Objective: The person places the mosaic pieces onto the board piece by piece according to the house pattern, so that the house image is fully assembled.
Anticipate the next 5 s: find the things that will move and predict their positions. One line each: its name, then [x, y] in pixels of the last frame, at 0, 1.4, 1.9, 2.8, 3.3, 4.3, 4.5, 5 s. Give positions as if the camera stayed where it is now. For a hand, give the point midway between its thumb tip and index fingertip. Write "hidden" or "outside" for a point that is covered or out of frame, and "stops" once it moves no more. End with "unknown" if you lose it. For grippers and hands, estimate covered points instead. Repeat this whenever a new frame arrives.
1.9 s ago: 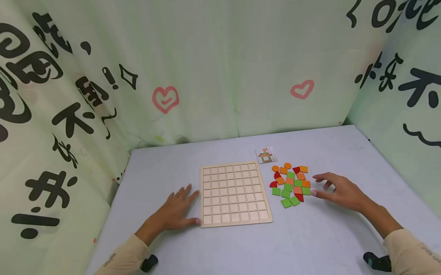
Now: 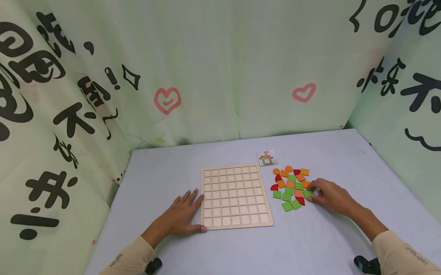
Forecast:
green square tile: [308, 194] [304, 189] [298, 189] [280, 189] [274, 190] [257, 199] [253, 201] [244, 205]
right hand: [310, 194] [306, 189] [301, 190] [284, 189] [278, 190] [261, 199] [258, 200] [250, 203]

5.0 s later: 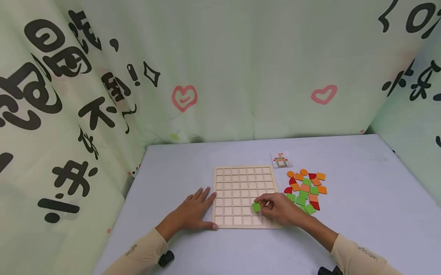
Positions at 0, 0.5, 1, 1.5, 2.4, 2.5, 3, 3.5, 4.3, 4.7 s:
green square tile: [256, 207] [252, 209] [241, 215] [232, 217] [228, 219] stops
right hand: [262, 205] [257, 207] [249, 214] [239, 216] [236, 217] [236, 217] [234, 218] [234, 217] [265, 205] [285, 196]

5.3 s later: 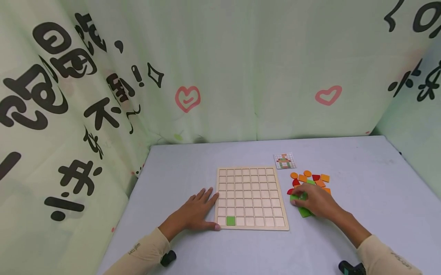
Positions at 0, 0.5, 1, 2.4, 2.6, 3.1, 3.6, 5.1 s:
green square tile: [294, 199] [293, 199] [294, 199] [295, 195] [293, 195] [282, 196] [276, 199] [256, 205]
right hand: [294, 198] [295, 198] [297, 199] [295, 194] [293, 194] [287, 195] [281, 198] [261, 204]

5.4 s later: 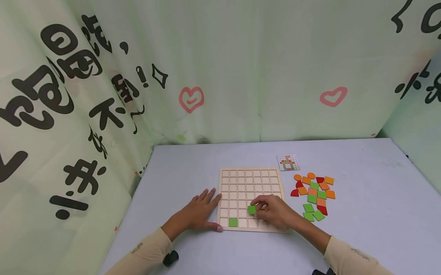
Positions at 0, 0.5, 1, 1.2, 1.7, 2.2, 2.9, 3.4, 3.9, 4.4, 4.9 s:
green square tile: [252, 209] [241, 211] [236, 212] stops
right hand: [257, 209] [247, 209] [243, 211] [242, 211] [240, 211] [240, 211] [242, 209] [266, 204] [295, 204] [309, 212] [308, 216]

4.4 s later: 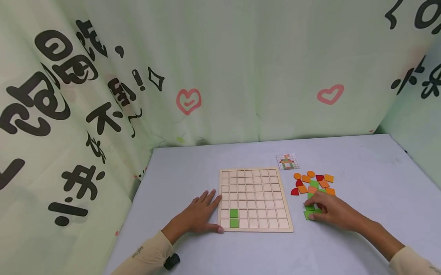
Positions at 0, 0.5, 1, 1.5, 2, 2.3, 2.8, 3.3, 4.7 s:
green square tile: [309, 215] [309, 215] [309, 211] [303, 208] [296, 207] [292, 207] [284, 203] [272, 202] [247, 204]
right hand: [309, 211] [309, 214] [306, 212] [301, 209] [297, 207] [295, 205] [287, 202] [277, 201] [253, 203]

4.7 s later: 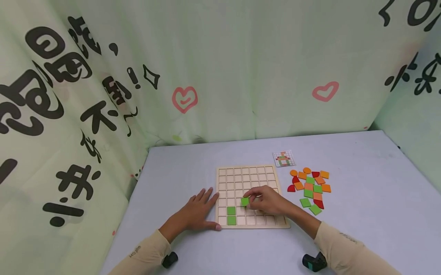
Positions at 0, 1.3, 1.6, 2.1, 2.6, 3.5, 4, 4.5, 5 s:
green square tile: [245, 202] [232, 201] stops
right hand: [251, 201] [237, 200] [237, 200] [236, 200] [238, 201] [272, 190] [300, 182] [321, 177] [330, 184]

